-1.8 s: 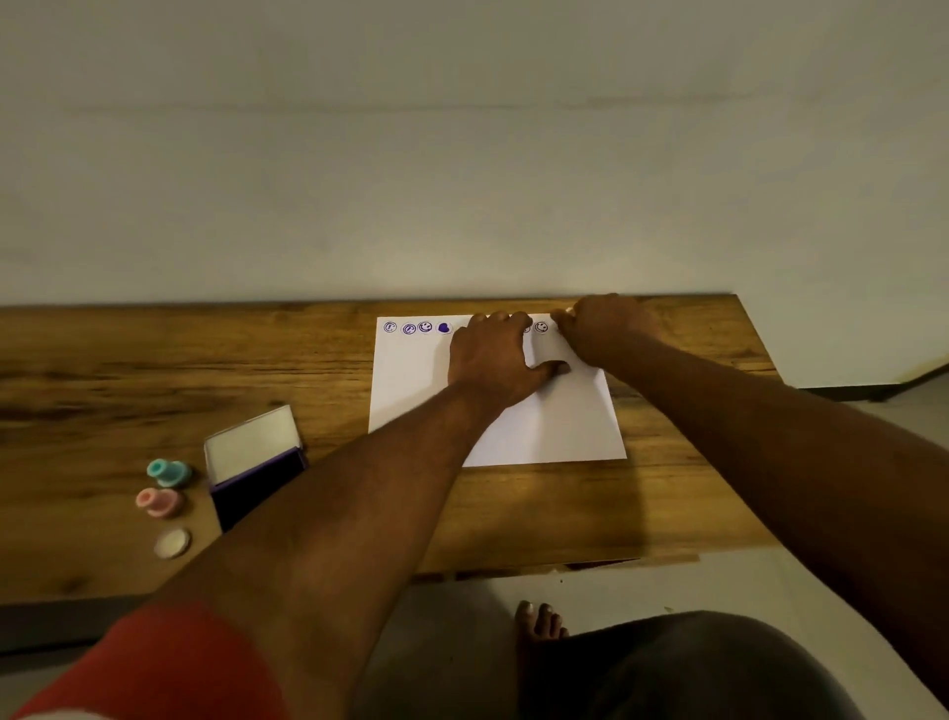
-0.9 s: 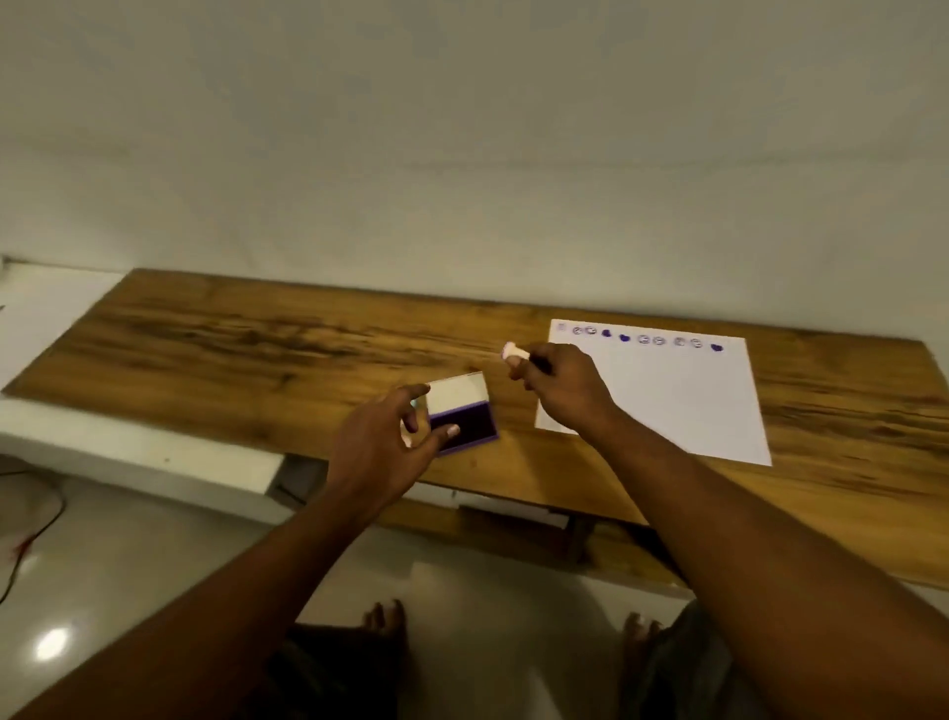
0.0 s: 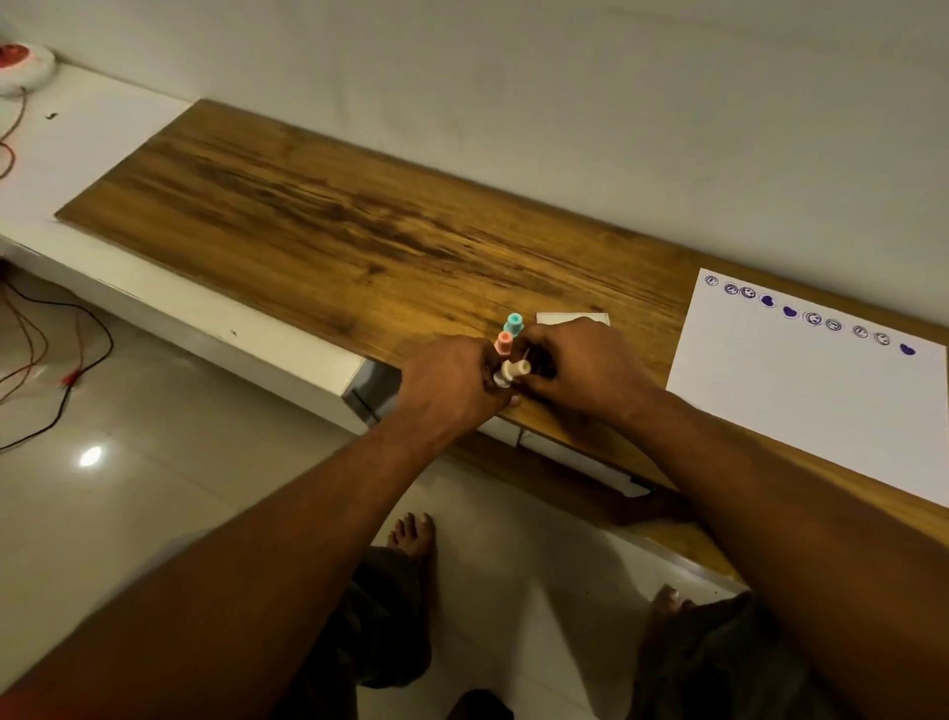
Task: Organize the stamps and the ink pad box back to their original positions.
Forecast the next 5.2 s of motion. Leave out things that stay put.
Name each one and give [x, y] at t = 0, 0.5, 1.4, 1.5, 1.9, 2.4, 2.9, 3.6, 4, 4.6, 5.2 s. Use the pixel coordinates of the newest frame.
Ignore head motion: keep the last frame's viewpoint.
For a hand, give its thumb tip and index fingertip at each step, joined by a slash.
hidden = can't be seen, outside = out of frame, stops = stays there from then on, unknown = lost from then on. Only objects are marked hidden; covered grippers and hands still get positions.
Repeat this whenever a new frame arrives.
white stamp: [513, 370] [508, 376] [503, 371] [500, 369] [493, 358] stops
white ink pad lid: [572, 319] [572, 319] [572, 319] [572, 319] [572, 319] [581, 331] [587, 319] [589, 369] [587, 378] stops
left hand: [520, 392]/[493, 367] [514, 389]/[493, 361] [505, 378]/[491, 361] [504, 374]/[488, 355] [498, 361]/[481, 337] [563, 405]/[543, 388] [561, 400]/[543, 385] [566, 398]/[540, 383] [564, 403]/[539, 384] [569, 384]/[536, 378] [562, 379]/[540, 379]
right hand: [511, 370]/[513, 342] [504, 377]/[501, 347] [525, 374]/[514, 349] [543, 351]/[545, 335] [586, 332]/[596, 296] [604, 307]/[610, 304] [615, 312]/[609, 289] [613, 401]/[594, 364] [610, 409]/[581, 368] [608, 401]/[578, 364] [603, 403]/[574, 362]

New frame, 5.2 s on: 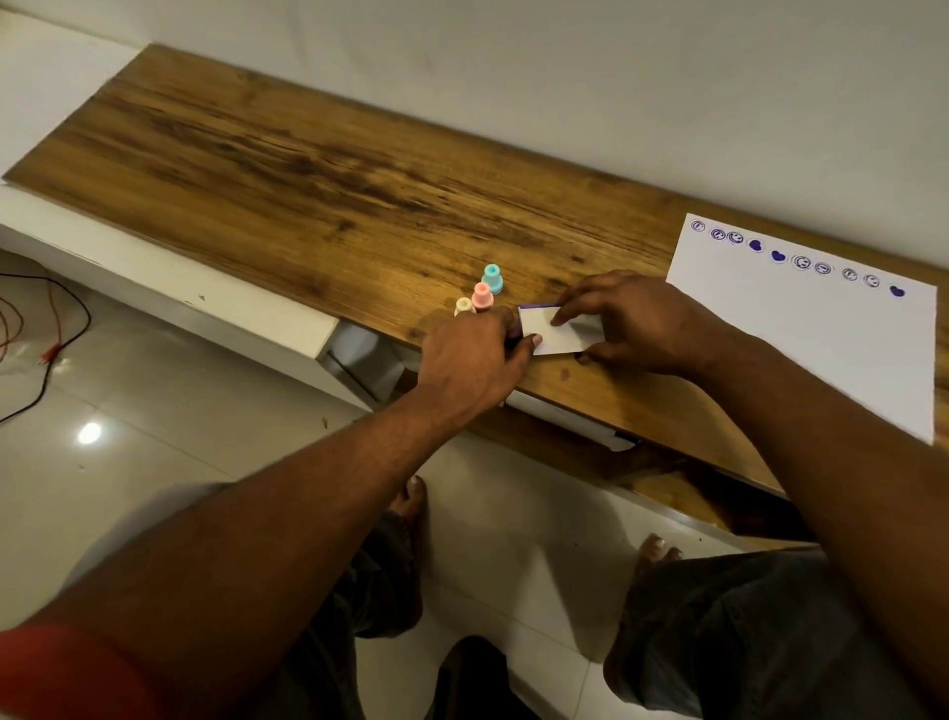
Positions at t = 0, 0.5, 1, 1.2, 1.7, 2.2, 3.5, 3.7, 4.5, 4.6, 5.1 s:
teal stamp: [492, 278] [492, 278] [492, 278] [492, 278] [492, 278] [492, 278] [492, 278] [487, 274] [550, 180] stops
purple ink pad base: [560, 331] [559, 331] [559, 328] [559, 319] [549, 305] [564, 221] [574, 197] stops
white ink pad lid: [562, 330] [558, 329] [562, 326] [559, 317] [538, 300] [555, 208] [571, 177] stops
left hand: [538, 332]/[516, 333] [532, 329]/[516, 332] [537, 331]/[517, 335] [543, 335]/[519, 332] [528, 337]/[517, 320] [493, 225]/[475, 234] [474, 284]/[453, 267] [474, 287]/[453, 277] [447, 266]/[439, 266] stops
right hand: [579, 355]/[550, 313] [574, 354]/[546, 312] [576, 353]/[551, 309] [583, 335]/[580, 277] [522, 333]/[572, 261] [553, 264]/[581, 187] [506, 278]/[478, 257] [493, 279]/[478, 263] [547, 189]/[565, 180] [546, 188]/[566, 179] [541, 196]/[580, 164]

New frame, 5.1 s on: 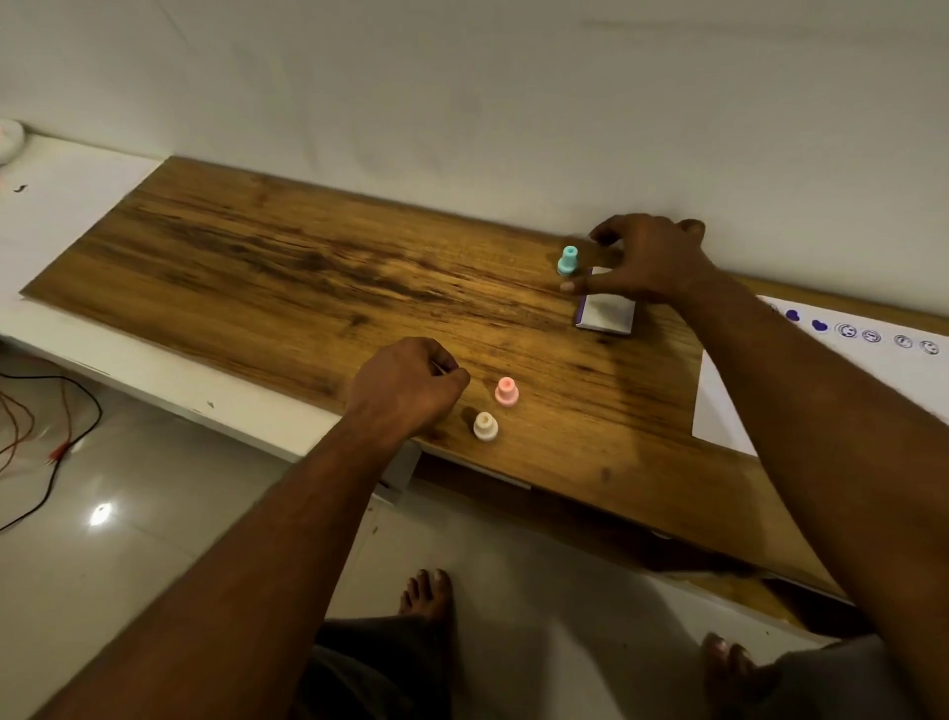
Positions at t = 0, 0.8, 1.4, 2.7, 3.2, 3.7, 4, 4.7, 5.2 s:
white stamp: [485, 426] [485, 426] [485, 426] [486, 426] [549, 308] stops
pink stamp: [506, 390] [506, 390] [524, 326] [559, 284] stops
white stamped paper sheet: [851, 389] [851, 389] [851, 389] [851, 389] [851, 389] [851, 389] [851, 389] [844, 393] [814, 388]
left hand: [464, 364]/[457, 363] [478, 355]/[469, 355] [465, 364]/[455, 368] [460, 368]/[452, 364] [466, 362]/[454, 359] [469, 365]/[457, 362] [502, 358]/[490, 354] [768, 488]/[738, 403] [730, 476]/[701, 396]
right hand: [561, 282]/[595, 243] [544, 330]/[525, 298] [517, 335]/[522, 317] [487, 438]/[474, 405] [539, 309]/[562, 304] [536, 305]/[567, 299] [582, 263]/[607, 250] [930, 503]/outside [886, 490]/[919, 423]

